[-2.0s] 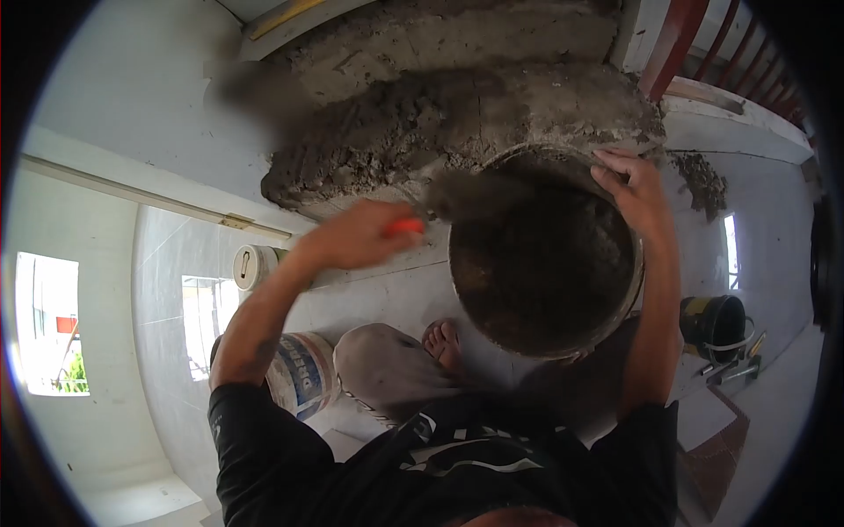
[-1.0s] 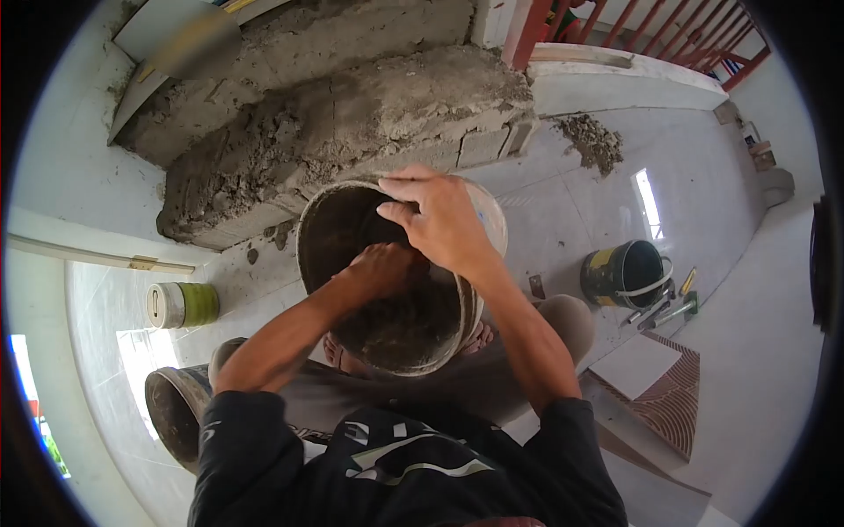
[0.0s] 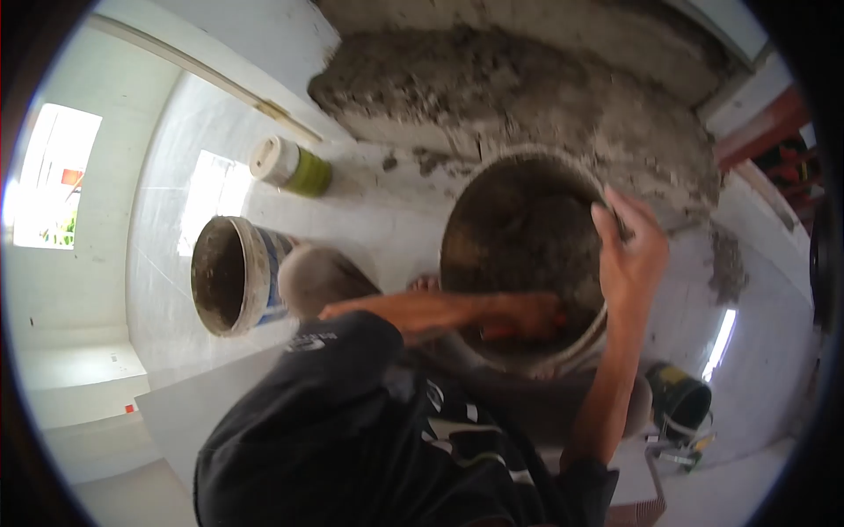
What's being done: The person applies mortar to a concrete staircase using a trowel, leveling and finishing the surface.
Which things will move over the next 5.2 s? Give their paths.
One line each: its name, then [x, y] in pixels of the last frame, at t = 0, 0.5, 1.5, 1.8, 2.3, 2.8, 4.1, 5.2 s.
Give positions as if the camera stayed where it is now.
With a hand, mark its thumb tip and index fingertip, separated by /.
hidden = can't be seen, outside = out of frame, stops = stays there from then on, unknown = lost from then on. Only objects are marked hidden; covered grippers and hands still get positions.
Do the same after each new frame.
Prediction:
trowel with orange handle: [559, 320] [463, 253] [500, 216] [572, 233] [561, 242] [533, 244] [526, 300] [283, 62]
large mortar bucket: [530, 260] [511, 237] [545, 264] [551, 271] [554, 283] [533, 295] [544, 238] [522, 208]
left hand: [550, 340]/[545, 333] [454, 273]/[452, 267] [477, 228]/[487, 206] [554, 258]/[562, 242] [544, 265]/[551, 250] [521, 253]/[530, 238] [503, 321]/[513, 310] [291, 70]/[288, 68]
right hand: [615, 218]/[623, 201] [587, 184]/[596, 167] [625, 209]/[638, 198] [627, 217]/[640, 201] [620, 230]/[635, 212] [593, 231]/[609, 211] [607, 171]/[617, 163] [607, 158]/[610, 145]

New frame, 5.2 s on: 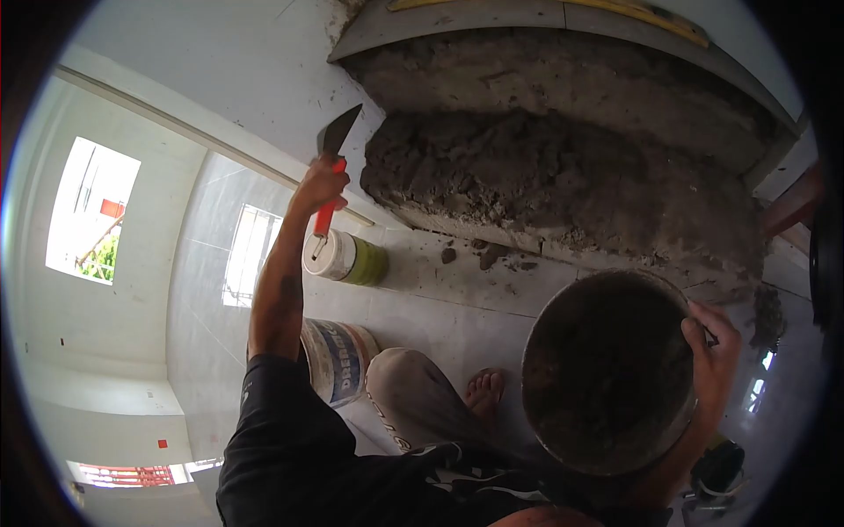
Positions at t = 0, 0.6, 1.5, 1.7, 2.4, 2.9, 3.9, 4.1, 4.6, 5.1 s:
trowel with orange handle: [336, 163] [432, 156] [364, 147] [403, 162] [516, 265] [638, 397] [590, 360] [588, 363] [604, 375] [606, 376]
large mortar bucket: [612, 372] [617, 383] [636, 379] [641, 385] [652, 401] [623, 427] [637, 452] [633, 448] [633, 450] [640, 451]
left hand: [348, 176]/[343, 170] [438, 162]/[434, 164] [375, 152]/[368, 158] [407, 158]/[401, 162] [525, 276]/[531, 249] [622, 407]/[626, 394] [581, 379]/[586, 353] [580, 379]/[581, 354] [596, 394]/[597, 370] [594, 395]/[595, 371]
right hand: [692, 324]/[696, 305] [696, 328]/[700, 308] [721, 340]/[729, 322] [723, 346]/[729, 332] [725, 369]/[727, 356] [691, 390]/[705, 364] [665, 404]/[678, 379] [658, 402]/[672, 376] [668, 402]/[680, 377] [682, 398]/[690, 385]

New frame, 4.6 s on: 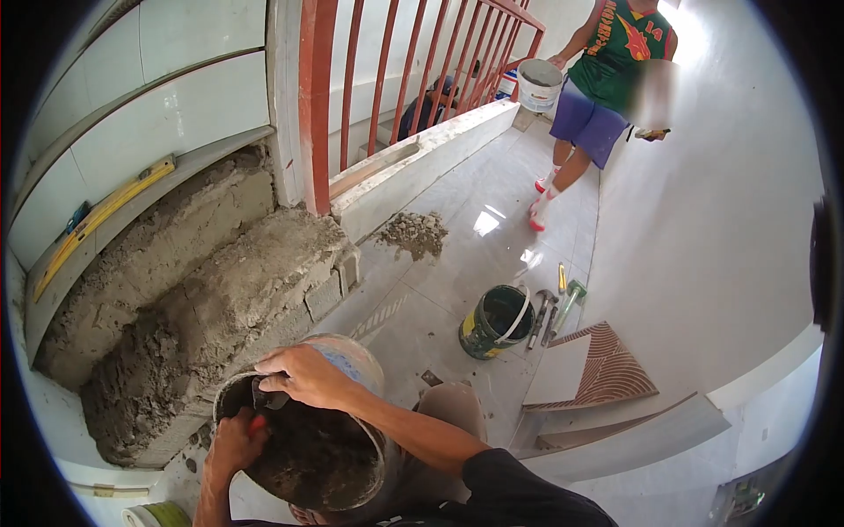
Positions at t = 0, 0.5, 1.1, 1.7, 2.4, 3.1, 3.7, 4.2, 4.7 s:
trowel with orange handle: [259, 419] [258, 418] [211, 251] [187, 300] [155, 402] [263, 392] [288, 429] [340, 427] [315, 436]
large mortar bucket: [307, 428] [309, 423] [307, 419] [296, 403] [264, 420] [271, 433] [281, 444] [284, 430] [265, 420]
left hand: [268, 432]/[253, 421] [265, 434]/[251, 423] [215, 265]/[213, 259] [193, 316]/[191, 316] [162, 424]/[164, 435] [290, 394]/[287, 391] [285, 439]/[278, 434] [346, 442]/[342, 445] [326, 441]/[324, 450]
right hand: [267, 386]/[262, 367] [272, 373]/[273, 361] [313, 355]/[308, 333] [313, 340]/[310, 322] [271, 353]/[269, 333] [259, 374]/[252, 356] [258, 392]/[251, 378] [259, 384]/[256, 371] [249, 350]/[252, 332]

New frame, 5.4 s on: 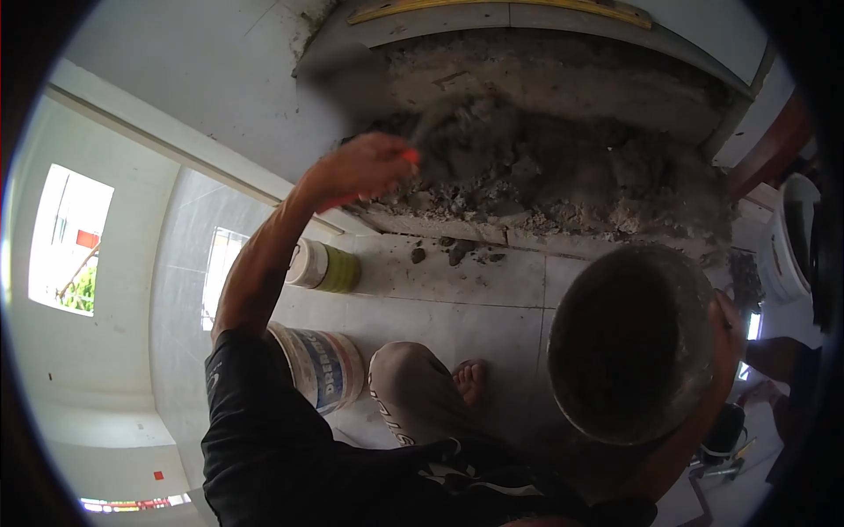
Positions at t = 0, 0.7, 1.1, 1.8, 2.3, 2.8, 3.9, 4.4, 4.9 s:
trowel with orange handle: [414, 154] [390, 160] [377, 161] [436, 147] [481, 150] [458, 151] [332, 155] [424, 154] [335, 146]
large mortar bucket: [633, 345] [656, 339] [659, 339] [660, 341] [662, 344] [673, 351] [655, 342] stops
left hand: [413, 170]/[414, 163] [397, 172]/[391, 169] [378, 157]/[383, 173] [433, 138]/[437, 157] [477, 137]/[482, 151] [462, 136]/[456, 160] [346, 153]/[339, 159] [426, 163]/[416, 169] [349, 149]/[346, 160]

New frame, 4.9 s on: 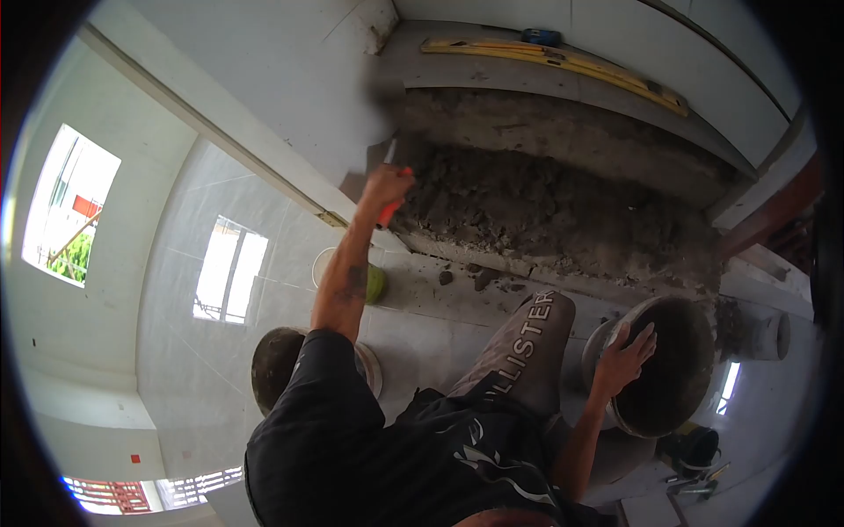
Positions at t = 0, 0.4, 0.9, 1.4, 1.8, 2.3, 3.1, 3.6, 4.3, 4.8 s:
trowel with orange handle: [401, 173] [388, 189] [392, 185] [402, 187] [422, 211] [466, 210] [529, 219] [553, 220] [551, 171] [497, 216]
left hand: [415, 178]/[409, 186] [400, 181]/[393, 188] [400, 185]/[395, 191] [421, 183]/[416, 185] [428, 199]/[425, 201] [479, 210]/[473, 210] [534, 229]/[526, 223] [554, 228]/[546, 222] [537, 177]/[539, 174] [498, 225]/[494, 214]

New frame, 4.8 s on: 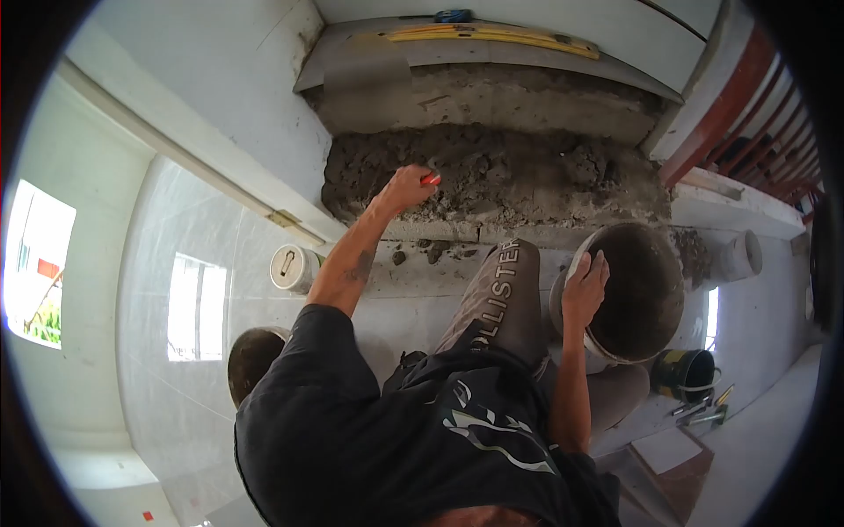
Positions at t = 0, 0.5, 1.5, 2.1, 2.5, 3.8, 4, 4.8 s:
trowel with orange handle: [434, 178] [421, 185] [353, 198] [357, 180] [560, 259] [560, 301] [432, 241] [346, 188]
large mortar bucket: [622, 292] [612, 291] [621, 295] [600, 282] [584, 280] [593, 284] [609, 294] [630, 304]
left hand: [436, 185]/[432, 178] [419, 191]/[421, 175] [356, 201]/[350, 207] [359, 179]/[350, 190] [553, 270]/[542, 263] [560, 289]/[544, 309] [436, 235]/[435, 245] [364, 194]/[354, 184]
right hand: [589, 257]/[603, 253] [587, 252]/[601, 251] [686, 287]/[691, 289] [664, 267]/[659, 254] [638, 250]/[637, 246] [637, 284]/[637, 279] [676, 282]/[679, 285] [677, 290]/[680, 278]

